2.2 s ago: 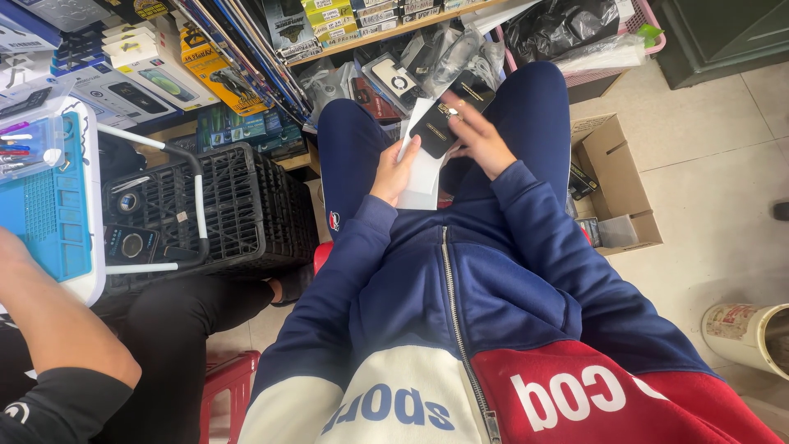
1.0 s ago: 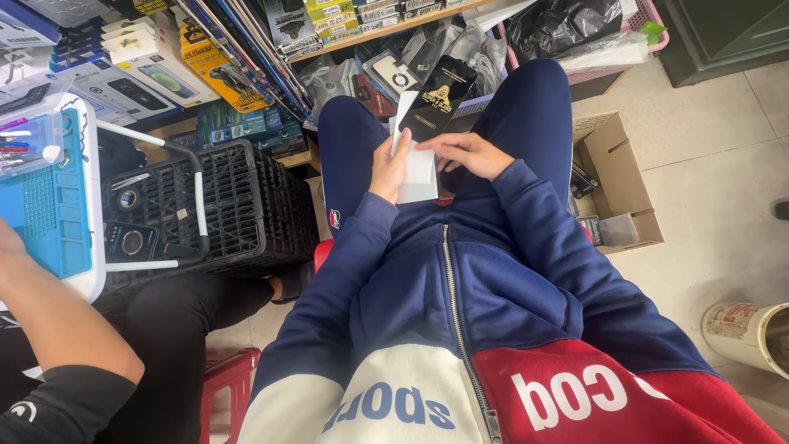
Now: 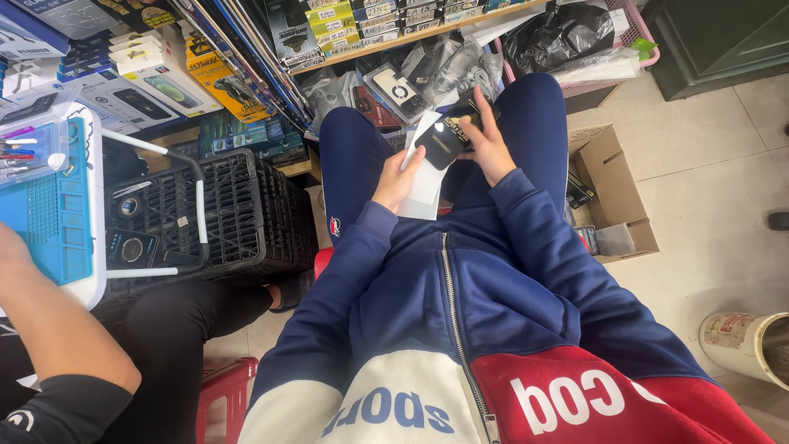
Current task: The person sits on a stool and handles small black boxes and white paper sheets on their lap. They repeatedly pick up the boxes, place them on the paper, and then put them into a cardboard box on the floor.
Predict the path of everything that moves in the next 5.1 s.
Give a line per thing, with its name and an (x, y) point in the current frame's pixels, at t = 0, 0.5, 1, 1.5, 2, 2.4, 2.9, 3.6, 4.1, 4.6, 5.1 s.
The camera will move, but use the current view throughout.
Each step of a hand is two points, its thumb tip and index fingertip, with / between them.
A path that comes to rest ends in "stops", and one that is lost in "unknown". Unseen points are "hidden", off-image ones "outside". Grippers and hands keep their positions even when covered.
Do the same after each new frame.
black screen protector with gold print: (455, 130) (454, 129) (450, 122) (440, 117) (433, 112) (443, 117) (452, 124) (454, 128) (453, 124) (442, 116) (436, 114)
left hand: (429, 143)/(431, 162) (429, 144)/(430, 164) (419, 143)/(423, 160) (414, 137)/(420, 154) (409, 134)/(418, 151) (412, 141)/(418, 157) (419, 144)/(423, 161) (423, 144)/(426, 164) (422, 144)/(425, 164) (413, 140)/(420, 157) (410, 135)/(418, 152)
right hand: (462, 119)/(474, 85) (466, 117)/(478, 87) (452, 125)/(450, 100) (439, 140)/(427, 131) (433, 150)/(420, 132) (458, 120)/(455, 100) (435, 144)/(426, 126) (454, 122)/(456, 97) (436, 142)/(426, 127) (429, 159)/(418, 143) (441, 135)/(432, 119)

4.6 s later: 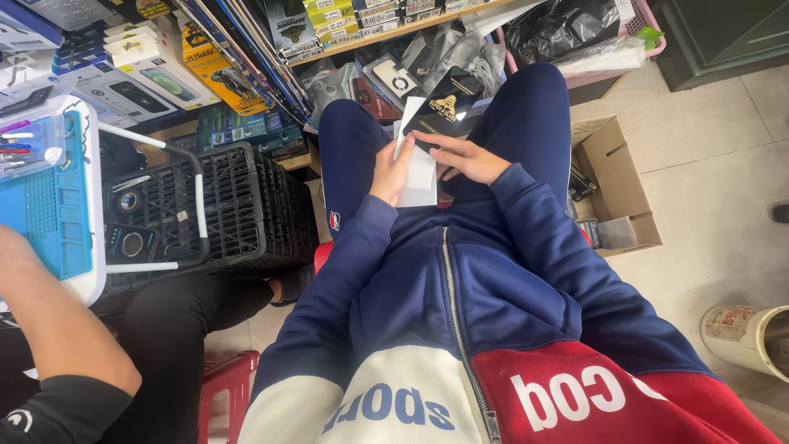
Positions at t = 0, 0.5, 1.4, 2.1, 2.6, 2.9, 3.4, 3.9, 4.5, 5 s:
black screen protector with gold print: (443, 107) (436, 106) (452, 112) (454, 117) (456, 112) (446, 127) (477, 90) (458, 117) (437, 124) hidden
white paper sleeve: (419, 168) (418, 167) (421, 170) (423, 172) (429, 172) (433, 184) (435, 174) (433, 175) (429, 171) (441, 160)
left hand: (413, 133)/(420, 149) (410, 127)/(418, 145) (419, 136)/(423, 152) (423, 136)/(428, 154) (442, 146)/(441, 155) (427, 135)/(435, 146) (432, 146)/(433, 150) (430, 146)/(440, 149) (424, 142)/(424, 161) (413, 135)/(425, 148)
right hand: (429, 152)/(418, 136) (442, 128)/(432, 111) (429, 148)/(417, 131) (445, 125)/(440, 104) (459, 111)/(455, 107) (453, 113)/(448, 125) (489, 98)/(482, 93) (473, 106)/(478, 86) (455, 120)/(452, 126) (454, 130)/(454, 113)

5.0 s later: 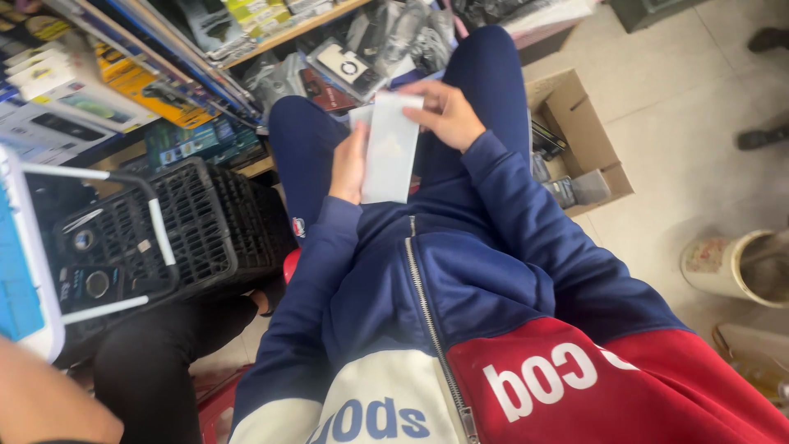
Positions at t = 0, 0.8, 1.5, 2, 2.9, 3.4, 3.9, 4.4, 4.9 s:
white paper sleeve: (392, 148) (600, 174) (593, 184) (586, 192) stops
white paper sleeve: (360, 118) (385, 156) (386, 156) (383, 157) (387, 158) (394, 154) (390, 149) (382, 157) (378, 158)
black screen protector with gold print: hidden hidden hidden hidden hidden (413, 103) (403, 87) (407, 89) (395, 95)
left hand: (363, 124)/(379, 135) (374, 129)/(396, 131) (382, 141)/(392, 125) (379, 139)/(362, 115) (391, 141)/(391, 151) (397, 147)/(396, 158) (390, 137)/(391, 147) (378, 128)/(384, 141) (371, 126)/(378, 140)
right hand: (405, 112)/(401, 94) (625, 173)/(628, 172) (591, 92)/(589, 88) (400, 117)/(393, 101) (399, 114)/(400, 120) (422, 80)/(420, 94) (403, 87)/(400, 95) (415, 85)/(415, 94) (392, 104)/(384, 76)

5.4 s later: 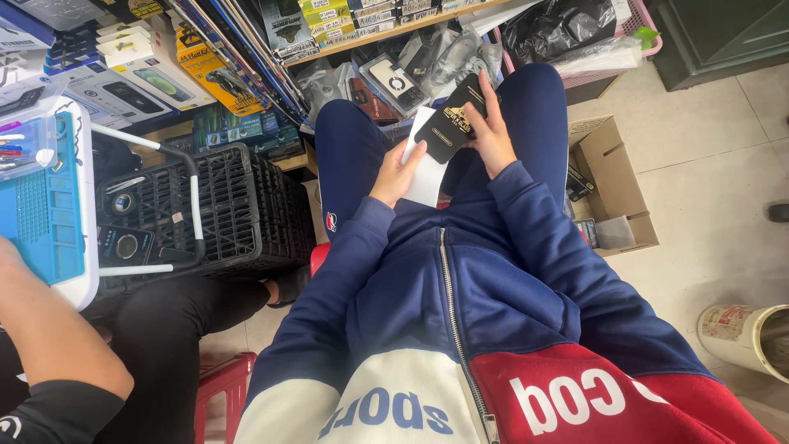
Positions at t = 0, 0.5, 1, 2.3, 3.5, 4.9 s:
black screen protector with gold print: (455, 118) (454, 116) (451, 114) (433, 104) (452, 112) (451, 113)
left hand: (430, 136)/(432, 153) (422, 142)/(431, 137) (424, 135)/(428, 147) (410, 128)/(416, 142) (423, 135)/(424, 150) (423, 135)/(426, 149)
right hand: (468, 104)/(482, 72) (466, 107)/(470, 76) (449, 114)/(449, 89) (436, 132)/(425, 130) (434, 133)/(426, 116) (430, 138)/(426, 113)

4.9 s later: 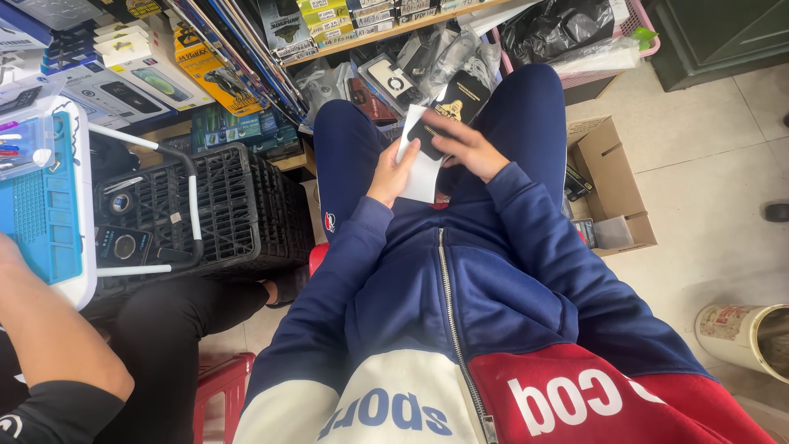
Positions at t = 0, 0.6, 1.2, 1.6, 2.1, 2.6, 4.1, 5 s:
black screen protector with gold print: (450, 112) (449, 111) (447, 109) (444, 108) (441, 107) (442, 107) (436, 105) (447, 115)
right hand: (429, 138)/(425, 112) (430, 141)/(420, 127) (427, 147)/(418, 133) (449, 117)/(448, 92) (449, 116)/(445, 95) (460, 108)/(462, 82) (435, 135)/(429, 112) (442, 126)/(445, 91)

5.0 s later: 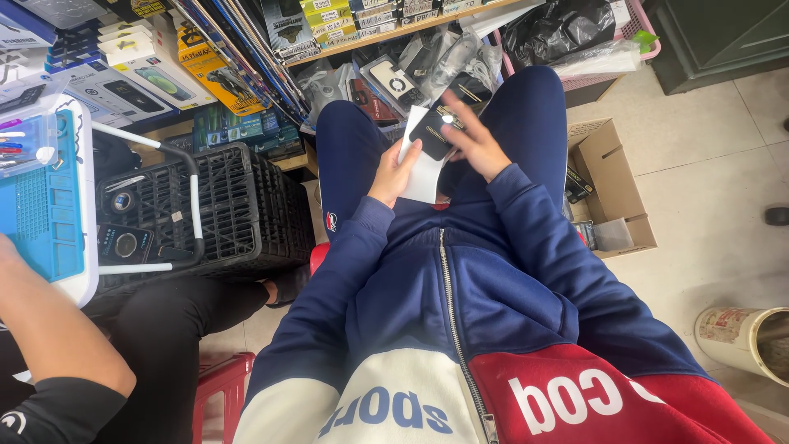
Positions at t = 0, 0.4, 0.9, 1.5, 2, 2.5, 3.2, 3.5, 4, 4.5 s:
right hand: (443, 127)/(447, 93) (454, 114)/(458, 86) (427, 148)/(417, 131) (422, 153)/(413, 132) (433, 132)/(425, 114) (453, 112)/(458, 81) (464, 108)/(474, 82) (435, 134)/(434, 105) (459, 109)/(477, 75) (466, 106)/(473, 78)

